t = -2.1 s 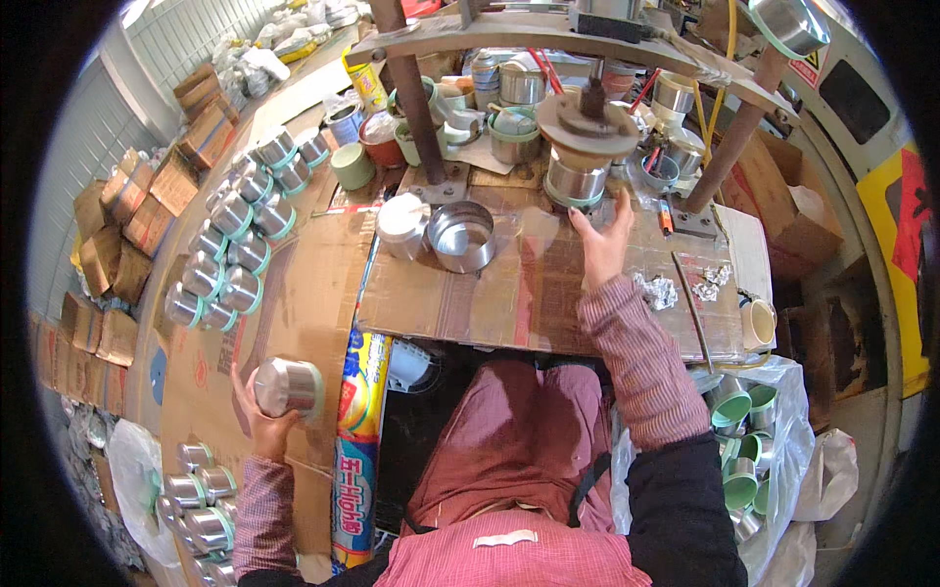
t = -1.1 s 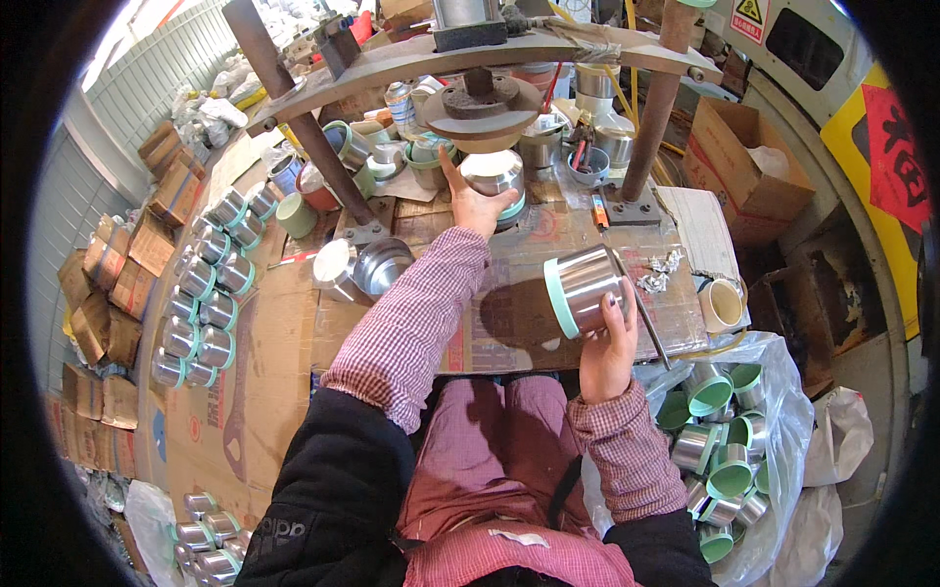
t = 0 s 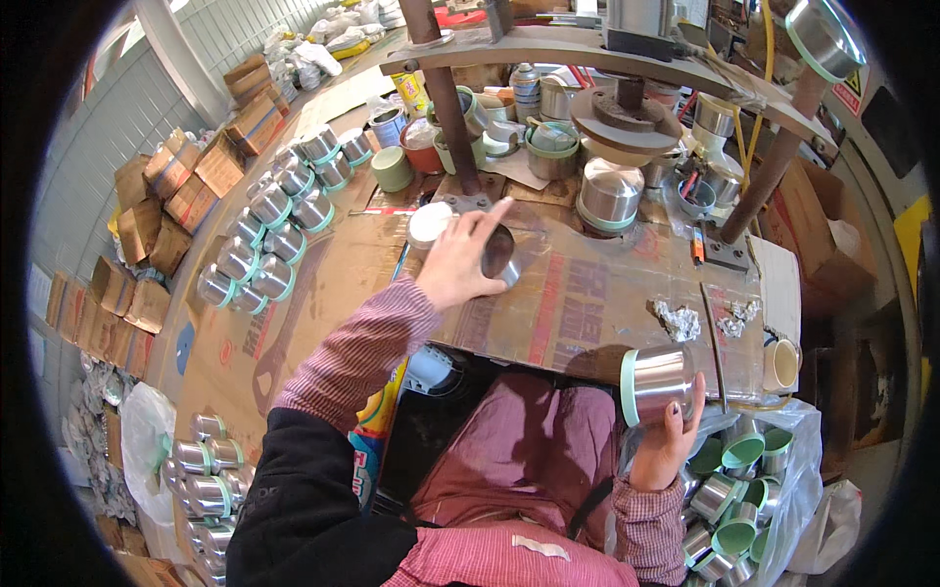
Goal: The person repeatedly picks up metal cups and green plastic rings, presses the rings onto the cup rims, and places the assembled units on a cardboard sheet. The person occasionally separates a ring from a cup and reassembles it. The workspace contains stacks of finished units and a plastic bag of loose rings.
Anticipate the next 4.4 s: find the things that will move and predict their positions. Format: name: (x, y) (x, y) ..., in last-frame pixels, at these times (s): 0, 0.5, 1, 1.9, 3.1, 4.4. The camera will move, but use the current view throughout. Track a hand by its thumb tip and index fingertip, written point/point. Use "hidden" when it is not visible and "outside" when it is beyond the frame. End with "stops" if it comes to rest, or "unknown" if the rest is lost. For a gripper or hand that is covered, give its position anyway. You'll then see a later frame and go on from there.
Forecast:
steel cup with green ring: (660, 384) (651, 391) (732, 506) hidden hidden hidden
steel cup with green ring: (609, 195) (609, 195) (609, 195) (609, 195) (609, 195) (692, 425)
steel cup with green ring: hidden hidden hidden (257, 486) (400, 363) (608, 199)
plain steel cup without ring: (493, 255) (425, 205) stops
left hand: (504, 281)/(505, 195) (424, 217)/(394, 150) (499, 388)/(482, 395) (318, 459)/(311, 451) (387, 392)/(374, 326) (548, 354)/(534, 376)
right hand: (669, 407)/(698, 373) (661, 412)/(693, 378) (712, 521)/(755, 515) (696, 429)/(713, 409) (609, 220)/(666, 201) (668, 448)/(735, 428)

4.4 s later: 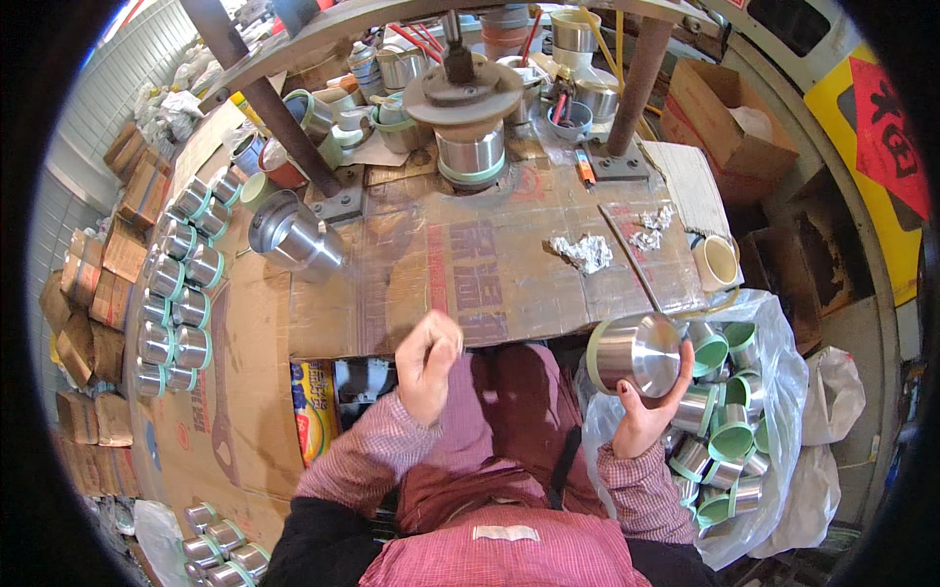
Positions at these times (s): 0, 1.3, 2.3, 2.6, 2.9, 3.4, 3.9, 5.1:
steel cup with green ring: (472, 153) (472, 153) (472, 153) (472, 153) (474, 142) (558, 273) (673, 389) hidden
steel cup with green ring: (229, 582) (229, 582) (287, 404) (349, 326) (352, 306) (455, 144) (468, 149) (468, 149)
left hand: (448, 334)/(444, 361) (345, 455)/(353, 454) (328, 412)/(276, 362) (390, 348)/(334, 290) (395, 331)/(299, 281) (479, 161)/(391, 121) (477, 274)/(438, 227) (215, 524)/(192, 513)
right hand: (618, 386)/(687, 343) (578, 368)/(600, 377) (504, 379)/(530, 392) (518, 271)/(536, 269) (463, 155)/(525, 109) (559, 305)/(623, 247) (660, 414)/(714, 378) (592, 362)/(618, 380)

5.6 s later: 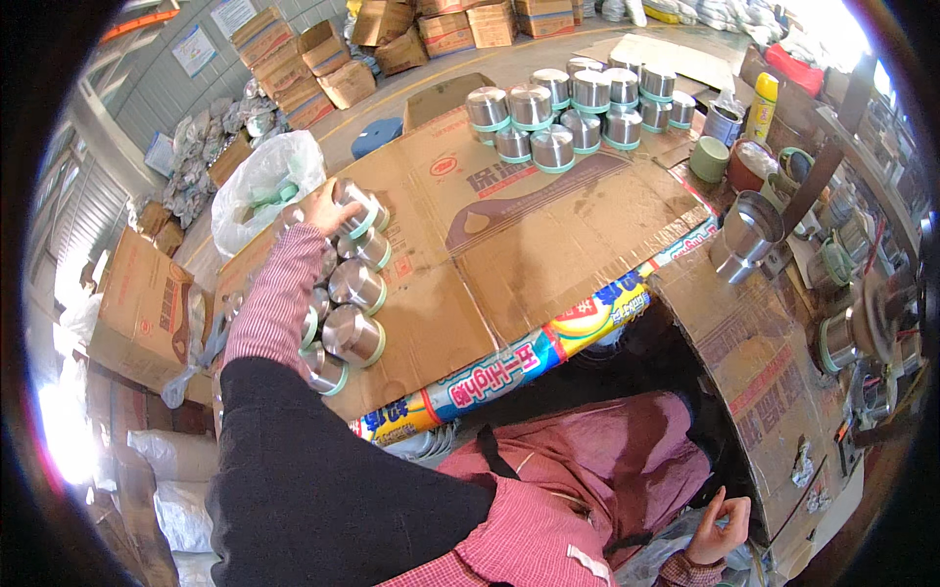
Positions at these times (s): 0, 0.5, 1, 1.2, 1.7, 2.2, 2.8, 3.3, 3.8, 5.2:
steel cup with green ring: (840, 340) (840, 340) (840, 340) (840, 340) (839, 337) (853, 383) (807, 436) (777, 443) (746, 512) hidden
steel cup with green ring: (354, 208) (655, 256) (747, 351) (741, 345) (819, 291) (832, 305) (839, 339) stops
left hand: (361, 208)/(333, 178) (632, 253)/(639, 195) (710, 372)/(754, 298) (710, 375)/(733, 281) (810, 308)/(801, 231) (827, 330)/(820, 247) (746, 455)/(804, 438) (737, 463)/(785, 405) (694, 513)/(761, 481) (305, 236)/(295, 218)
right hand: (728, 489)/(721, 515) (711, 461)/(701, 467) (783, 421)/(787, 412) (819, 362)/(845, 377) (824, 342)/(855, 364) (846, 377)/(858, 400) (774, 444)/(817, 441) (776, 454)/(792, 441) (716, 521)/(764, 502) (753, 476)/(747, 501)

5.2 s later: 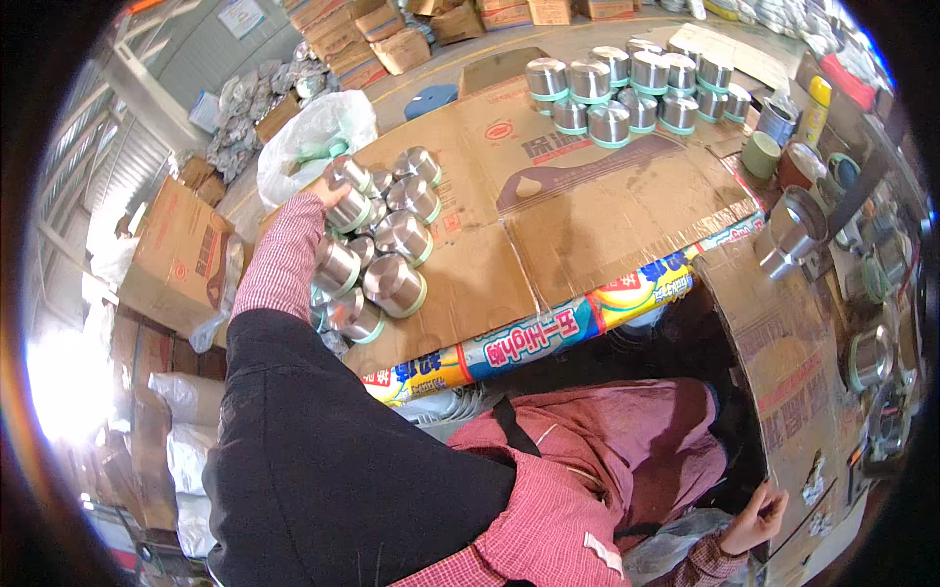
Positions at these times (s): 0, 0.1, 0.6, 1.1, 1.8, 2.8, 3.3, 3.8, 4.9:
steel cup with green ring: (869, 354) (869, 354) (869, 354) (865, 356) (831, 476) (786, 460) outside hidden hidden
steel cup with green ring: (345, 207) (345, 206) (641, 252) (737, 312) (852, 348) (867, 359) stops
steel cup with green ring: (335, 267) (335, 267) (335, 267) (335, 267) (335, 267) (335, 267) (335, 267) (335, 267) (718, 298)
left hand: (354, 188)/(344, 170) (349, 199)/(332, 183) (602, 271)/(657, 207) (719, 343)/(745, 258) (852, 369)/(869, 289) (735, 469)/(794, 428) (678, 505)/(706, 508) (544, 336)/(542, 329) (706, 335)/(753, 289)
right hand: (767, 482)/(757, 507) (761, 482)/(749, 509) (766, 443)/(764, 468) (848, 352)/(878, 387) (807, 475)/(827, 501) (766, 467)/(804, 453) outside (762, 511)/(767, 509) (751, 454)/(755, 452)

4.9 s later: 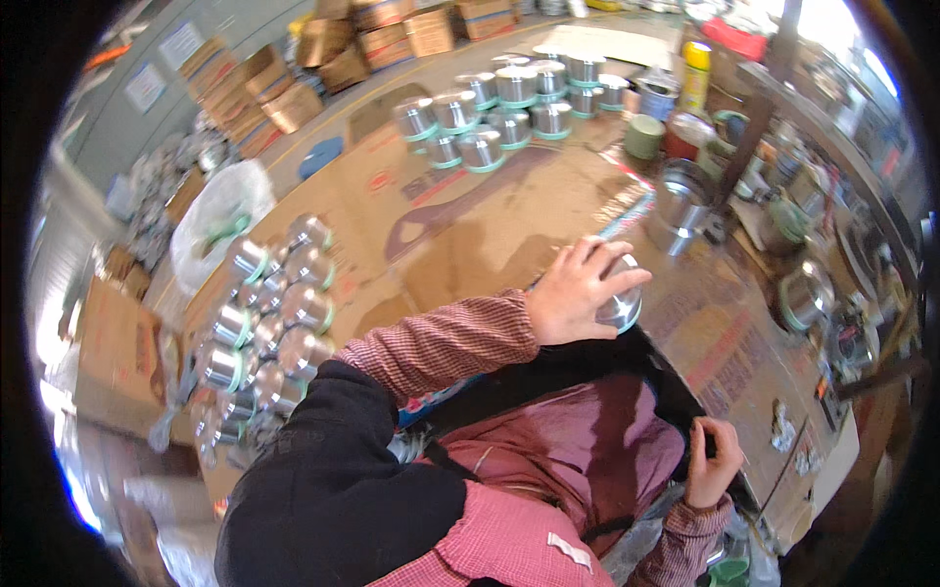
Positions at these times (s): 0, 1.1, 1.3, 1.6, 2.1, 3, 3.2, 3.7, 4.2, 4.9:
steel cup with green ring: (803, 295) (799, 289) (804, 275) (819, 318) (784, 491) hidden hidden hidden hidden hidden
steel cup with green ring: (613, 293) (771, 249) (772, 242) (785, 248) (803, 295) stops
steel cup with green ring: (305, 354) (305, 354) (305, 354) (305, 354) (305, 354) (305, 354) (305, 354) (321, 348) (477, 290) (641, 303)
left hand: (610, 332)/(646, 275) (764, 265)/(729, 195) (765, 255)/(731, 189) (778, 266)/(752, 192) (770, 308)/(768, 247) (588, 411)/(582, 412) (495, 375)/(490, 384) (343, 362)/(311, 323) (476, 317)/(476, 257) (617, 351)/(591, 236)
right hand: (697, 428)/(700, 425) (783, 284)/(830, 295) (784, 274)/(831, 284) (808, 310)/(839, 333) (742, 501)/(782, 522) (750, 578)/(747, 580) (771, 515)/(761, 530) (758, 465)/(754, 488) (738, 466)/(735, 494) (783, 321)/(816, 334)

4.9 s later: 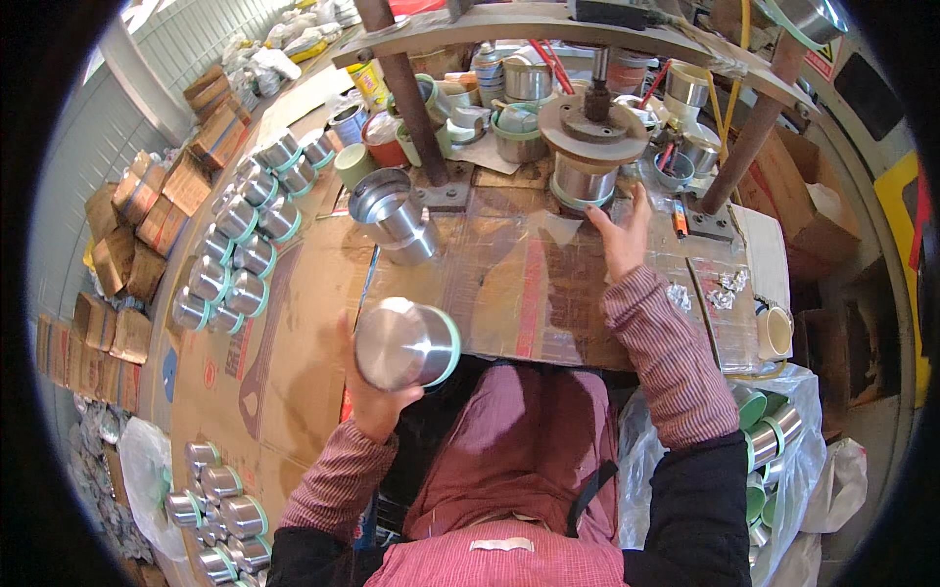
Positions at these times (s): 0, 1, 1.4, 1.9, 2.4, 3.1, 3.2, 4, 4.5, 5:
steel cup with green ring: (583, 178) (689, 356) (719, 439) (774, 469) (774, 469) hidden hidden hidden hidden hidden
steel cup with green ring: (405, 345) (579, 170) (586, 173) stops
steel cup with green ring: outside outside outside outside outside outside outside (240, 586) (345, 469) (489, 516)
clear plastic bag of cups: (749, 470) (749, 470) (749, 470) (725, 493) (722, 500) (704, 430) (677, 424) stops
left hand: (429, 391)/(343, 313) (571, 204)/(526, 148) (617, 412)/(626, 393) (670, 420)/(684, 411) (649, 446)/(666, 439) (536, 460)/(530, 458) (458, 468)/(453, 469) (245, 586)/outside (325, 504)/(299, 418) (451, 539)/(497, 460)
right hand: (589, 208)/(637, 185) (650, 393)/(714, 346) (661, 464)/(721, 428) (775, 472)/(782, 468) unknown

